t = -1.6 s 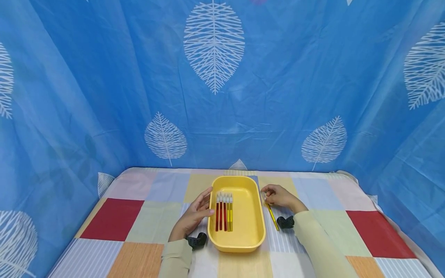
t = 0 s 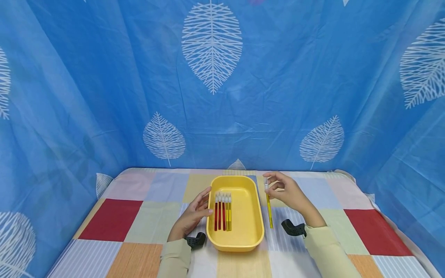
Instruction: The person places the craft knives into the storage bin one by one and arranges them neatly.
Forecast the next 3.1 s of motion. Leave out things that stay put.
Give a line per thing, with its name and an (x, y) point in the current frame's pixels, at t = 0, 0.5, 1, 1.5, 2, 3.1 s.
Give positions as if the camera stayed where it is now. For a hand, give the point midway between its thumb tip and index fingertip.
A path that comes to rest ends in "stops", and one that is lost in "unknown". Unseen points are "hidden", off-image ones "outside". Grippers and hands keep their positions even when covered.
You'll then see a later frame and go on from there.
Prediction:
gold craft knife with clear cap: (269, 205) (258, 204) (247, 204) (240, 206) (236, 207) (233, 213)
right hand: (266, 185) (257, 184) (246, 185) (239, 188) (235, 190) (233, 196)

